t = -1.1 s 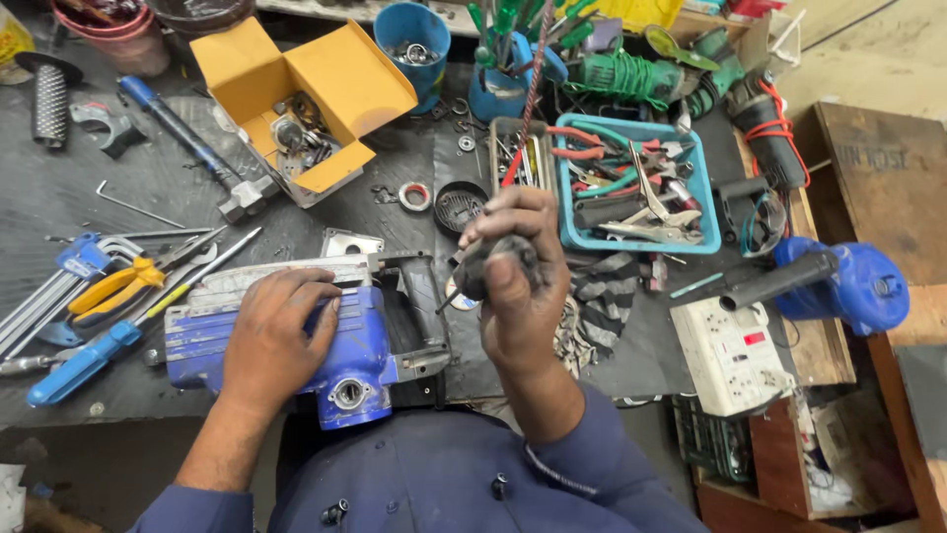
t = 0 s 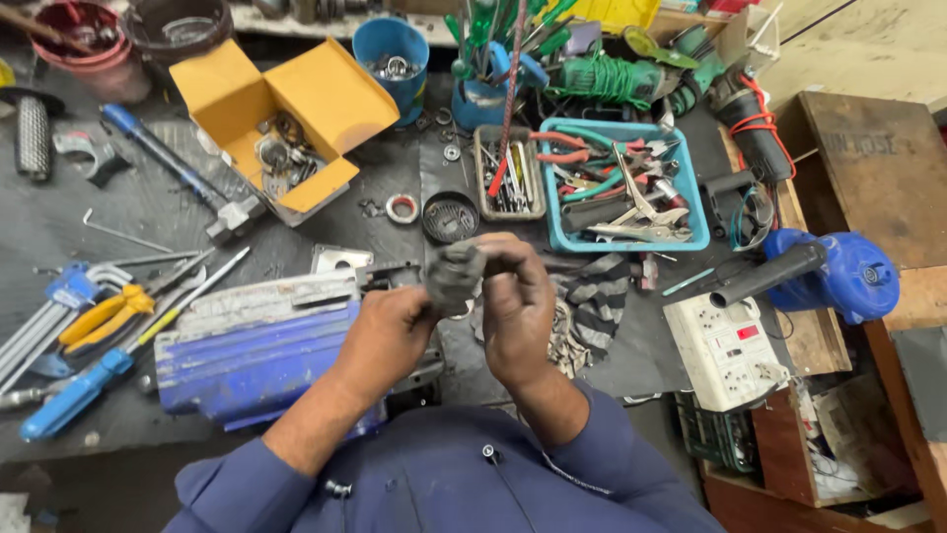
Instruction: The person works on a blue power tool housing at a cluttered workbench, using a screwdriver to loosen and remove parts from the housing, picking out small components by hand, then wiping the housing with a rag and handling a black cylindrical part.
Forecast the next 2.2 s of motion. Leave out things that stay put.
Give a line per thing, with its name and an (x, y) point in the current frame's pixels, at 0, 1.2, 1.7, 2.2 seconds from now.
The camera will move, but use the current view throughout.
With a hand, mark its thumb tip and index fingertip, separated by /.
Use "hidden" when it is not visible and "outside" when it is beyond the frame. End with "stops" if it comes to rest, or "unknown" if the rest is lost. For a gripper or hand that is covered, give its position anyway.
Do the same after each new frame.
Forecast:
black cylindrical electric screwdriver: (456, 275) (452, 262) (445, 302) (470, 253)
left hand: (439, 312)/(454, 303) (429, 315)/(439, 299) (435, 335)/(453, 314) (433, 314)/(441, 307)
right hand: (502, 276)/(478, 251) (426, 312)/(430, 263) (419, 340)/(407, 290) (448, 301)/(433, 294)

